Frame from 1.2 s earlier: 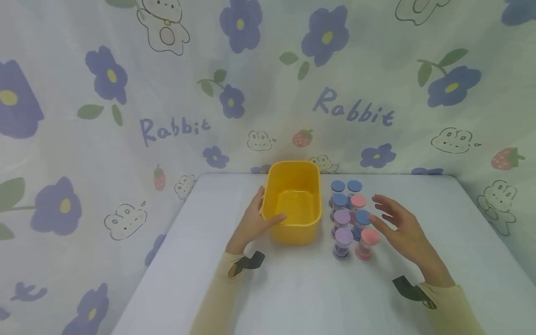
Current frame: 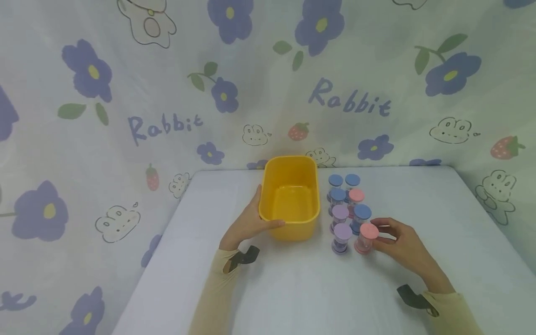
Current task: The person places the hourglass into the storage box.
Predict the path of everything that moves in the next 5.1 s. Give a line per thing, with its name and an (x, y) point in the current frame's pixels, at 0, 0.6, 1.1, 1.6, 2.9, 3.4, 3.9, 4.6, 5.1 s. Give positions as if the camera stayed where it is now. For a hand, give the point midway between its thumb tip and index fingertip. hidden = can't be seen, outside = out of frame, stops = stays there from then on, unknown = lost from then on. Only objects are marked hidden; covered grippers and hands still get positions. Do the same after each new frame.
pink hourglass: (366, 238) (365, 239) (365, 239) (366, 240) (363, 201) (342, 175) (321, 159) (291, 153) (283, 159)
right hand: (362, 232) (360, 234) (359, 234) (360, 235) (360, 193) (336, 165) (314, 148) (280, 142) (272, 148)

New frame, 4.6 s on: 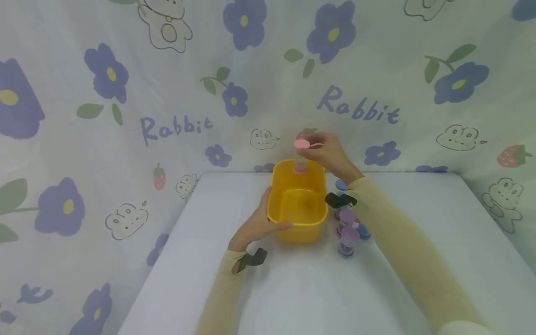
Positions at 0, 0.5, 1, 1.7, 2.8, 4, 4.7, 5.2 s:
pink hourglass: (301, 156) (293, 162) (290, 173) (288, 185) stops
right hand: (290, 145) (281, 152) (280, 163) (278, 175) (276, 174) (323, 175) (366, 196) (368, 212)

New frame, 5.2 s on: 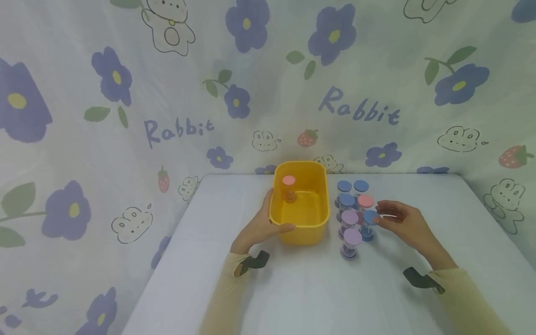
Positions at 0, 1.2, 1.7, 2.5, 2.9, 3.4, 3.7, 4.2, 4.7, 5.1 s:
blue hourglass: (368, 225) (370, 226) (376, 219) (369, 193) (356, 181) (332, 173) (317, 170) (297, 175) (288, 184) (286, 193)
right hand: (369, 213) (367, 219) (372, 211) (367, 182) (351, 170) (325, 161) (308, 160) (286, 165) (276, 175) (275, 184)

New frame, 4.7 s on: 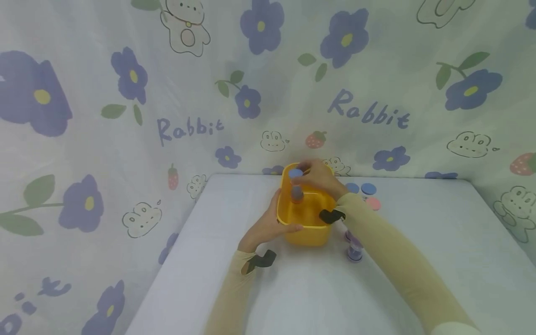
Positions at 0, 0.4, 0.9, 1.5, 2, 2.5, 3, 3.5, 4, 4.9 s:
blue hourglass: (296, 184) (295, 193) (295, 199) stops
right hand: (285, 175) (283, 184) (284, 191) (283, 194) (285, 194) (295, 174) (341, 184) (377, 196) (371, 207) (367, 207)

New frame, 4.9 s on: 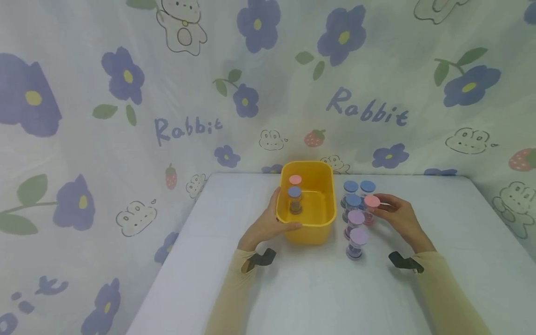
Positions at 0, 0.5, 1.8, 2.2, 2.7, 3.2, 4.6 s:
pink hourglass: (369, 209) (375, 207) (345, 177) (320, 181) (300, 192) (297, 199) (293, 212)
right hand: (366, 204) (372, 198) (339, 165) (311, 171) (291, 184) (286, 190) (282, 210)

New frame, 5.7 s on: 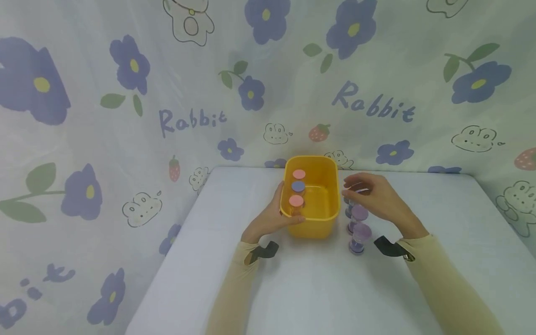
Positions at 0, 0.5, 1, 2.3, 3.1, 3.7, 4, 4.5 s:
purple hourglass: (359, 239) (359, 239) (359, 237) (361, 225) (357, 183) (339, 165) (328, 163) (316, 166)
right hand: (336, 189) (359, 207) (357, 226) (358, 217) (354, 171) (332, 152) (321, 152) (309, 158)

